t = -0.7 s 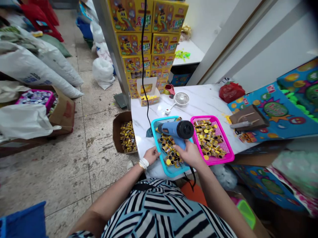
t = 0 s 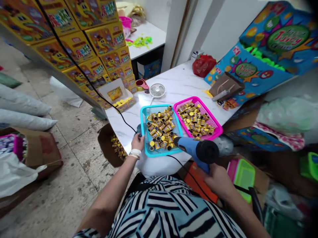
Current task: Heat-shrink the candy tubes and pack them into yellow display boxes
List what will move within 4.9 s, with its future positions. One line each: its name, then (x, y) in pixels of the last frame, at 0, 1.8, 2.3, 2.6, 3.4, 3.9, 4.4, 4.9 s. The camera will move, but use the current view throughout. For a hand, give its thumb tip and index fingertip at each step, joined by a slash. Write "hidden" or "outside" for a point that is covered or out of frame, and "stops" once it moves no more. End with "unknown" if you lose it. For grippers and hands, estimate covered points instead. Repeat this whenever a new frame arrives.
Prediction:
blue heat gun: (198, 149) (220, 142) (205, 138) (190, 137) (193, 141) (174, 136) (183, 135) (190, 141)
turquoise basket of candy tubes: (161, 130) (156, 136) (161, 140) stops
left hand: (145, 136)/(143, 135) (156, 162)/(154, 161) (160, 163)/(159, 165) (159, 168)/(155, 175) (156, 149)/(157, 145) (161, 168)/(163, 165) (157, 148)/(153, 142) (151, 136)/(150, 131)
right hand: (197, 165)/(200, 166) (220, 162)/(237, 171) (206, 157)/(215, 161) (193, 152)/(198, 151) (196, 158)/(201, 158) (179, 153)/(180, 145) (185, 154)/(187, 152) (196, 157)/(200, 156)

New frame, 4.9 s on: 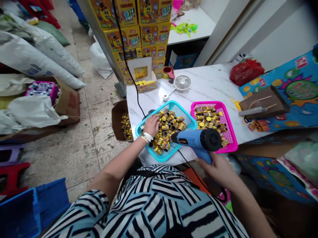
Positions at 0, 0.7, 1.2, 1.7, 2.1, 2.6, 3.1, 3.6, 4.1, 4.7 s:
blue heat gun: (197, 140) (219, 136) (209, 125) (222, 119) (213, 126) (208, 130) (207, 136) (197, 147) (174, 153) (199, 152)
turquoise basket of candy tubes: (166, 131) (166, 131) (166, 131) (164, 123) (167, 129) (168, 133) stops
left hand: (159, 123)/(160, 118) (177, 137)/(177, 133) (183, 138)/(181, 134) (177, 141)/(177, 139) (177, 151)/(177, 149) (172, 150)/(169, 139) (173, 150)/(174, 139) (157, 160)/(156, 157) (153, 159)/(153, 159) (170, 144)/(166, 130)
right hand: (198, 157)/(202, 159) (216, 153)/(219, 153) (209, 140)/(212, 137) (218, 140)/(222, 139) (214, 142)/(216, 138) (208, 146)/(210, 142) (206, 153)/(209, 152) (197, 167)/(203, 169) (173, 173)/(178, 172) (188, 170)/(197, 176)

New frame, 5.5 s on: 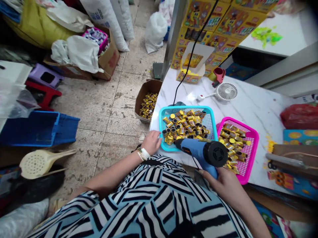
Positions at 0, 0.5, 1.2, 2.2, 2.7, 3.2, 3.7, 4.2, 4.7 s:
blue heat gun: (203, 151) (222, 156) (192, 148) (196, 144) (195, 139) (198, 137) (186, 131) (202, 150) (204, 142)
left hand: (162, 140)/(162, 134) (180, 122)/(183, 121) (169, 115)/(172, 112) (166, 127)/(171, 126) (183, 113)/(183, 114) (168, 147)/(175, 145) (158, 122)/(163, 123) (173, 136)/(177, 134) (142, 137)/(142, 142)
right hand: (202, 170)/(209, 175) (213, 175)/(217, 179) (189, 164)/(193, 164) (192, 161)/(196, 163) (187, 154)/(191, 161) (186, 150)/(190, 159) (175, 144)/(178, 152) (187, 159)/(190, 169) (195, 155)/(197, 162)

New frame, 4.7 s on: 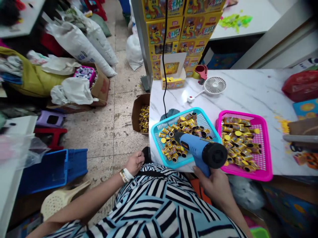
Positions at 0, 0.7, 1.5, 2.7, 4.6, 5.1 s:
blue heat gun: (202, 150) (208, 157) (196, 159) (209, 153) hidden (217, 157)
left hand: (140, 159)/(142, 165) (172, 145)/(176, 134) (173, 138)/(177, 132) (165, 140)/(172, 136) (192, 137)/(194, 135) (172, 142)/(176, 144)
right hand: (196, 168)/(201, 174) (190, 165)/(193, 174) (178, 163)/(180, 173) (190, 152)/(191, 159) unknown

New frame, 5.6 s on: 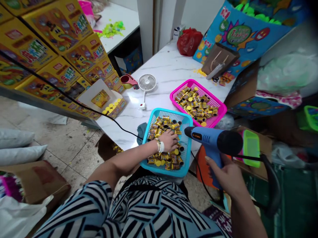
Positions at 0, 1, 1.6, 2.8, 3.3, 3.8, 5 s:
blue heat gun: (209, 143) (219, 159) (206, 160) (216, 142) (200, 164) (204, 154) (216, 139)
turquoise basket of candy tubes: (167, 142) (167, 142) (167, 142) (167, 142) (167, 142) (170, 141) (174, 145)
left hand: (179, 148)/(176, 144) (174, 155)/(173, 149) (163, 161)/(165, 158) (181, 170)/(181, 165) (168, 191)/(170, 193) (159, 167)/(160, 171) (174, 174)/(167, 175)

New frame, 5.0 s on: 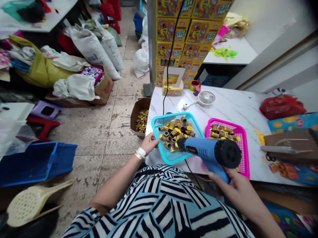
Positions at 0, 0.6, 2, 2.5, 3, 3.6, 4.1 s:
blue heat gun: (211, 152) (192, 157) hidden hidden (234, 139) (237, 149) (219, 128)
left hand: (163, 140)/(158, 138) (160, 146)/(158, 142) (154, 147)/(154, 144) (160, 145)/(160, 142) (160, 144)/(160, 141) (157, 140)/(157, 137) (157, 140)/(157, 138)
right hand: (211, 174)/(215, 173) (197, 175)/(199, 171) unknown

